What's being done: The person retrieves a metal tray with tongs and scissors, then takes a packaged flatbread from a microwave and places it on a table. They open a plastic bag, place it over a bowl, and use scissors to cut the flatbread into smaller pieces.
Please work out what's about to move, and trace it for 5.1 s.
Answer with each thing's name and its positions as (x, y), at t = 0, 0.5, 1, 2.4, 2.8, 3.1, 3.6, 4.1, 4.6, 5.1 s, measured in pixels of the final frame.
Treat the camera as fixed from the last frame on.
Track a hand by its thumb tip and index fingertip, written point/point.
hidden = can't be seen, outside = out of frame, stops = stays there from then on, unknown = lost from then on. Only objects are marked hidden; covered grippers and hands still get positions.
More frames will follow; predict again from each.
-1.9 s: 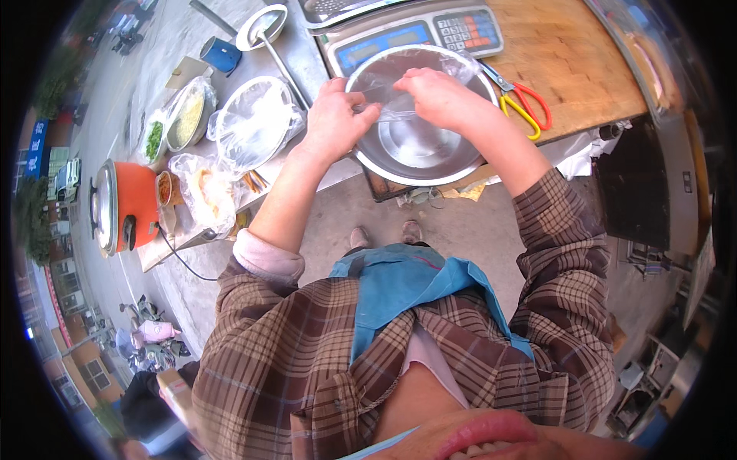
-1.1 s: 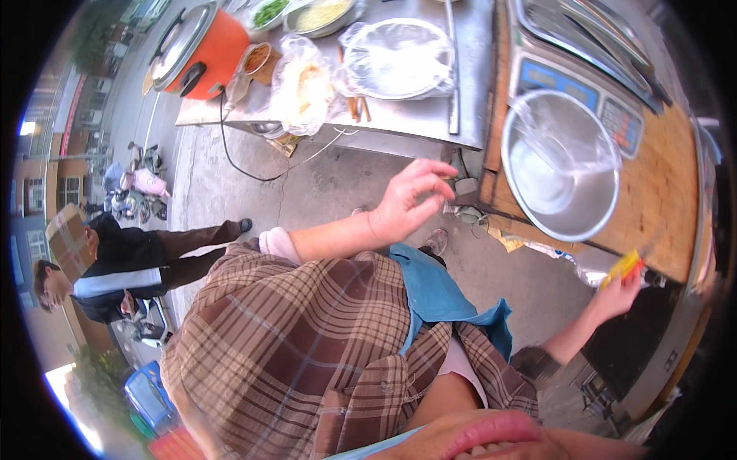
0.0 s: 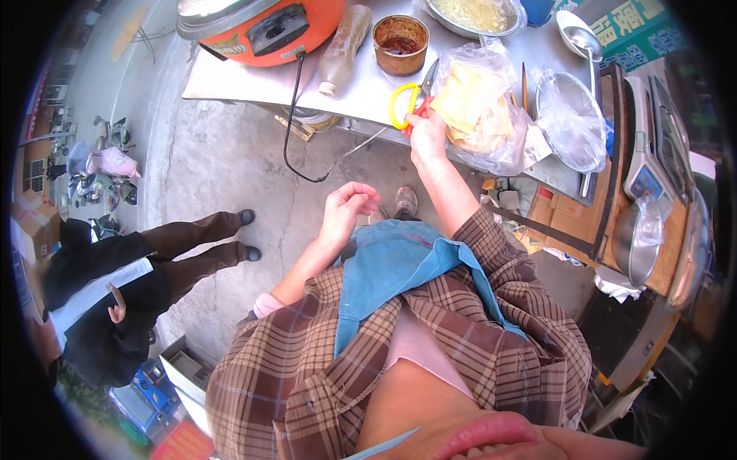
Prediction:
scissors with red and yellow handles: (418, 94) (426, 79) stops
clear plastic bag of flatbreads: (478, 103) (478, 103) (466, 87) (472, 85) (469, 78) (473, 63) (468, 44) (469, 60) (478, 65) (474, 70)
left hand: (364, 194)/(373, 191) (464, 69)/(454, 56) (474, 56)/(470, 56) (477, 74)/(470, 45) (463, 81)/(451, 57) (494, 86)/(492, 41) (504, 51)/(498, 33) (503, 52)/(499, 49) (541, 79)/(553, 54) (495, 91)/(489, 90)
right hand: (406, 114)/(409, 104) (497, 118)/(500, 99) (527, 85)/(529, 82) (547, 96)/(548, 93) (548, 61)/(547, 59) (555, 42)/(556, 37) (524, 94)/(529, 88) (550, 85)/(555, 86) (587, 80)/(581, 79) (595, 58)/(591, 55)

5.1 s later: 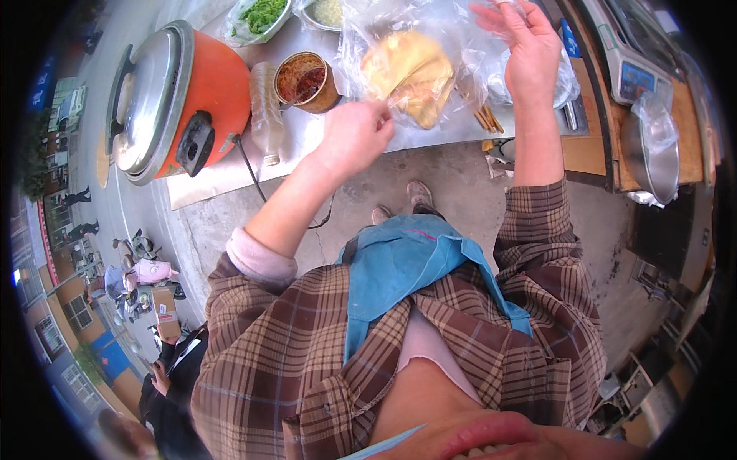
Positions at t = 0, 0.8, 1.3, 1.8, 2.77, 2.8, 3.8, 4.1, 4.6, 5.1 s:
scissors with red and yellow handles: (333, 122) (333, 122) (333, 122) (333, 122) (333, 122) (333, 122) (326, 238) (320, 281) (301, 325) (303, 319)
flatbread in a yellow paper sleeve: hidden hidden (407, 45) (461, 76) (234, 271) (229, 276) (228, 249) (230, 248) (231, 240) (226, 244)
left hand: (387, 125)/(384, 124) (418, 58)/(417, 45) (397, 53)/(379, 34) (424, 103)/(416, 61) (234, 278)/(234, 257) (229, 282)/(225, 260) (204, 251)/(220, 230) (203, 246)/(223, 223) (200, 232)/(216, 217) (202, 247)/(216, 215)
right hand: (506, 7)/(498, 5) (452, 76)/(438, 60) (407, 46)/(414, 31) (482, 85)/(484, 64) (245, 276)/(237, 263) (244, 280)/(233, 267) (311, 275)/(315, 248) (283, 318)/(293, 303) (262, 365)/(283, 344) (272, 356)/(294, 349)

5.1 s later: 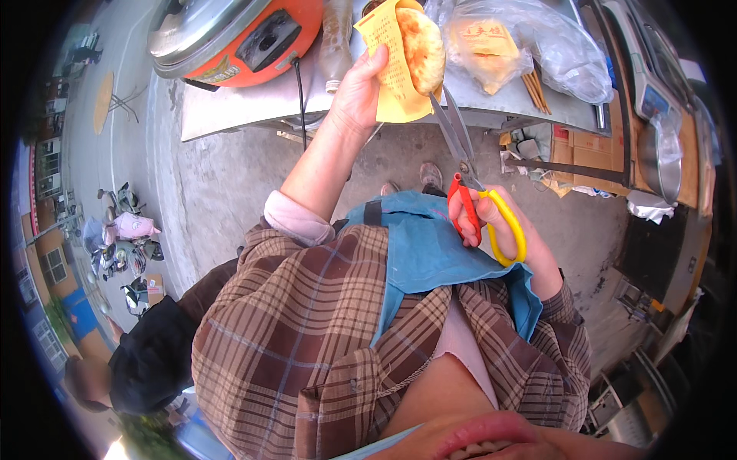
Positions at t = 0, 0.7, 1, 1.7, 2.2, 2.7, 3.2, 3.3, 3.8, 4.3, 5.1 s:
scissors with red and yellow handles: (472, 182) (465, 167) (465, 164) (486, 166) (438, 195) (444, 145) (428, 137) (439, 121) (400, 41) (354, 36) (354, 36)
flatbread in a yellow paper sleeve: (405, 60) (404, 52) (398, 63) (400, 65) (357, 135) (338, 68) (325, 89) (304, 87) (315, 90) (331, 54) (292, 88)
left hand: (378, 46)/(402, 29) (378, 45)/(399, 21) (374, 54)/(393, 24) (364, 48)/(390, 24) (343, 126)/(357, 99) (310, 53)/(338, 39) (313, 77)/(323, 65) (290, 73)/(302, 65) (288, 103)/(302, 88) (309, 69)/(327, 48) (266, 87)/(304, 67)
right hand: (479, 201)/(461, 221) (454, 200)/(456, 197) (476, 211)/(439, 188) (500, 208)/(467, 200) (421, 229)/(421, 233) (422, 134)/(434, 178) (407, 141)/(439, 163) (414, 128)/(443, 146) (398, 53)/(415, 44) (357, 46)/(357, 27) (296, 97)/(287, 87)

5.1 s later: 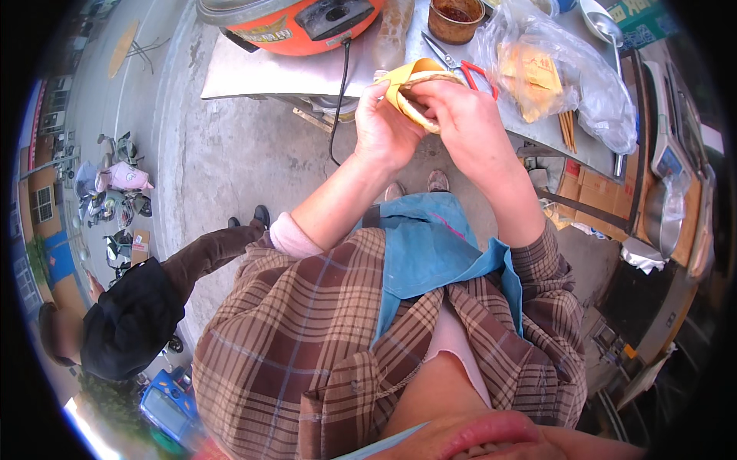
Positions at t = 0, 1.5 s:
flatbread in a yellow paper sleeve: (415, 92) (259, 187)
steel cooker lid with black handle: (251, 6) (211, 25)
left hand: (380, 80)/(418, 70) (230, 193)/(245, 166)
right hand: (429, 107)/(417, 91) outside

